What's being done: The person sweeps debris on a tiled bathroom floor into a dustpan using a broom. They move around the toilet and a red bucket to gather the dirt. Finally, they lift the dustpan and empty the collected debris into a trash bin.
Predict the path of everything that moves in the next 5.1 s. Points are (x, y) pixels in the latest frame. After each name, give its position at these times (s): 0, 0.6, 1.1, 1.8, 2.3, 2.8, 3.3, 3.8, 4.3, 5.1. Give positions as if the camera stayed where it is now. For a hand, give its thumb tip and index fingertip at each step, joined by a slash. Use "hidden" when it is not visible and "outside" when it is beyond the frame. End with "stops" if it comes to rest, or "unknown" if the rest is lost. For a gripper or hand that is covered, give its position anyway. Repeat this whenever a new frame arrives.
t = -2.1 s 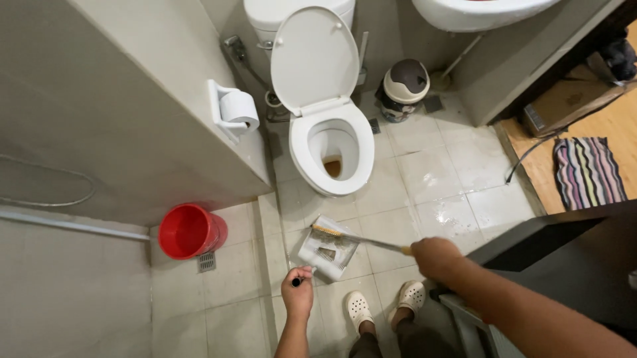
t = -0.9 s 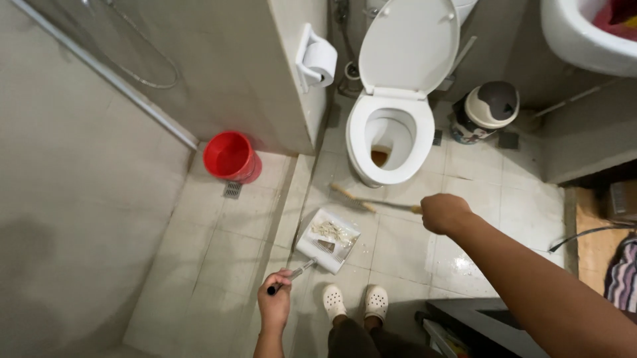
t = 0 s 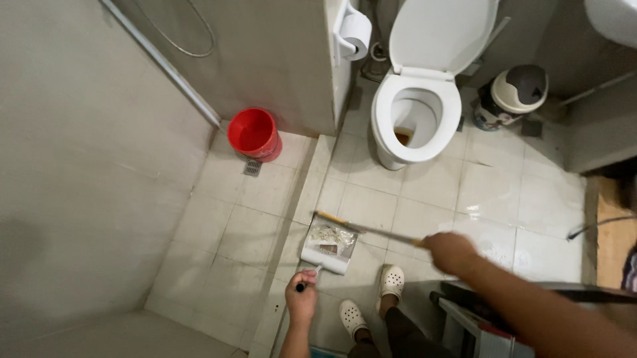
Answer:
yellow broom with metal handle: (356, 228) (416, 244) (360, 263) (373, 220) (365, 251) (388, 229) (352, 281) (356, 242) (348, 284) (521, 190)
white long-handled dustpan: (328, 246) (329, 268) (327, 276) (332, 277) (340, 276) (325, 286) (320, 296) (316, 298) (320, 294) (473, 202)
left hand: (313, 283)/(311, 281) (305, 308)/(305, 308) (306, 309)/(305, 311) (326, 328)/(325, 334) (332, 314)/(331, 317) (302, 338)/(300, 341) (309, 328)/(309, 329) (297, 346)/(297, 349) (302, 343)/(302, 345) (417, 239)/(417, 240)
right hand: (438, 256)/(424, 245) (458, 285)/(464, 283) (444, 297)/(445, 289) (419, 247)/(416, 243) (437, 246)/(440, 244) (446, 252)/(445, 248) (425, 295)/(428, 292) (402, 275)/(405, 270) (424, 299)/(427, 298) outside

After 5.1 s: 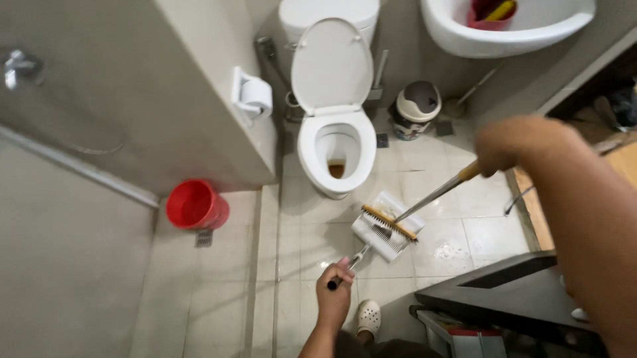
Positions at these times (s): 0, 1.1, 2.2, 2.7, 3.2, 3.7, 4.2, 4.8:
yellow broom with metal handle: (406, 214) (482, 90) (522, 74) (511, 84) (486, 97) (469, 122) (461, 157) (462, 168)
white long-handled dustpan: (384, 229) (412, 117) (431, 92) (435, 83) (432, 94) (411, 127) (397, 150) (395, 174)
small trash bin with gray swing lid: (415, 108) (415, 108) (415, 108) (417, 105) (422, 111) (427, 122) (423, 134) (429, 131)
left hand: (348, 279)/(346, 281) (385, 139)/(387, 136) (411, 115)/(414, 111) (416, 93)/(420, 89) (415, 105)/(419, 102) (388, 159)/(389, 154) (372, 178)/(374, 174) (352, 201)/(355, 200)
right hand: (488, 175)/(494, 167) (554, 94)/(556, 101) (535, 78)/(534, 74) (525, 85)/(521, 82) (526, 107)/(519, 104) (511, 154)/(513, 161) (484, 191)/(488, 197) (450, 230)/(452, 240)

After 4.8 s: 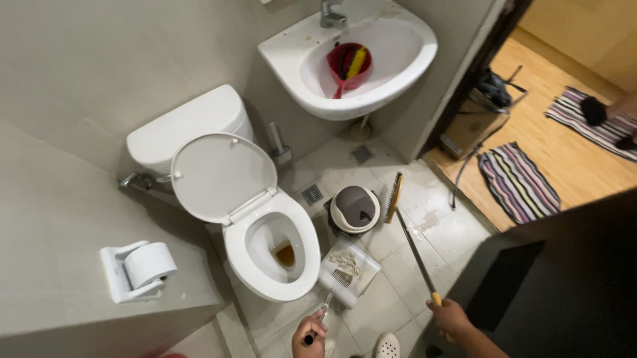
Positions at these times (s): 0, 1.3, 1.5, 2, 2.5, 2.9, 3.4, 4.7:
yellow broom with metal handle: (403, 224) (374, 264) (382, 265) (391, 274) (399, 267) (388, 278) (383, 262) (384, 267)
white long-handled dustpan: (346, 272) (333, 333) (337, 338) (349, 351) outside outside (345, 349) (342, 324)
small trash bin with gray swing lid: (354, 210) (338, 246) (342, 243) (346, 262) (349, 262) (347, 268) (346, 257) (337, 260)
left hand: (319, 332)/(321, 333) outside outside outside outside outside outside (312, 345)/(312, 351)
right hand: (428, 301)/(434, 307) outside outside outside outside outside outside outside

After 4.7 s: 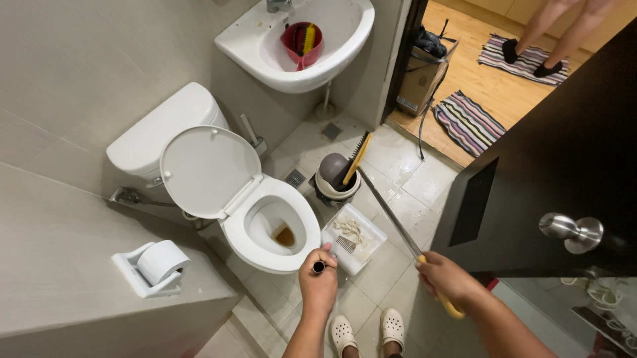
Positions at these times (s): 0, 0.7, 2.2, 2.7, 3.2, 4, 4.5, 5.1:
yellow broom with metal handle: (374, 191) (370, 194) (372, 196) (403, 193) (380, 201) (374, 204) (382, 194) (373, 203)
white long-handled dustpan: (352, 239) (350, 235) (352, 237) (362, 244) (366, 241) (368, 254) (359, 237) (355, 242)
small trash bin with gray swing lid: (336, 178) (333, 178) (334, 178) (342, 187) (351, 189) (345, 183) (343, 180) (342, 177)
left hand: (332, 264)/(333, 265) (330, 260)/(334, 261) (335, 261)/(339, 259) (313, 236)/(311, 240) (326, 233)/(327, 236) (332, 251)/(335, 251) (332, 244)/(335, 244) (334, 249)/(337, 246)
right hand: (417, 263)/(414, 263) (417, 269)/(416, 273) (419, 272)/(420, 264) (472, 290)/(477, 277) (440, 270)/(434, 266) (426, 263)/(423, 256) (418, 262)/(419, 252) (420, 263)/(415, 259)

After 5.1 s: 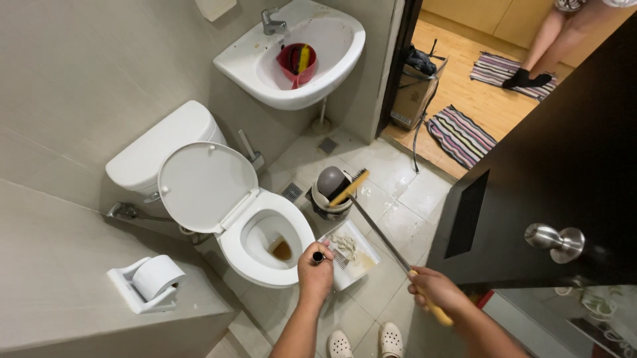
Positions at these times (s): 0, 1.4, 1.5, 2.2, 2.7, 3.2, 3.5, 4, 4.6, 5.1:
yellow broom with metal handle: (365, 216) (387, 200) (391, 200) (410, 222) (414, 214) (407, 193) (407, 181) (404, 184) (408, 199) (410, 201)
white long-handled dustpan: (347, 255) (354, 243) (356, 242) (367, 244) (379, 221) (382, 194) (383, 187) (389, 186) (403, 190) (396, 200)
left hand: (327, 261)/(330, 258) (318, 238)/(318, 235) (324, 239)/(325, 237) (348, 230)/(349, 231) (366, 208)/(366, 207) (378, 190)/(377, 188) (381, 176)/(379, 175) (423, 177)/(420, 176) (462, 194)/(460, 180) (403, 216)/(388, 200)
right hand: (412, 275)/(407, 271) (447, 303)/(450, 292) (447, 302)/(449, 290) (444, 299)/(450, 293) (446, 258)/(448, 254) (432, 198)/(429, 194) (437, 171)/(433, 174) (457, 170)/(456, 173) (490, 197)/(481, 194) (487, 205)/(479, 195)

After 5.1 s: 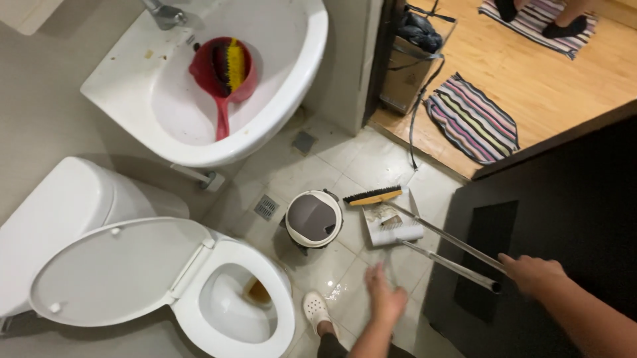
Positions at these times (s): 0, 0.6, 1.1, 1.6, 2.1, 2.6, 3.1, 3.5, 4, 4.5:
left hand: (399, 287)/(379, 262) (322, 275)/(305, 262) (326, 264)/(312, 255) (317, 234)/(308, 218) (315, 231)/(309, 214) (318, 230)/(299, 209) (316, 236)/(302, 214) (316, 237)/(304, 215) (321, 234)/(298, 217) (324, 233)/(292, 221)
right hand: (515, 278)/(501, 254) (464, 215)/(473, 185) (353, 242)/(350, 233) (342, 243)/(336, 240) (344, 247)/(334, 239) (345, 246)/(335, 236) (343, 241)/(334, 228) (348, 242)/(337, 229) (341, 220)/(345, 218) (338, 215)/(339, 208)

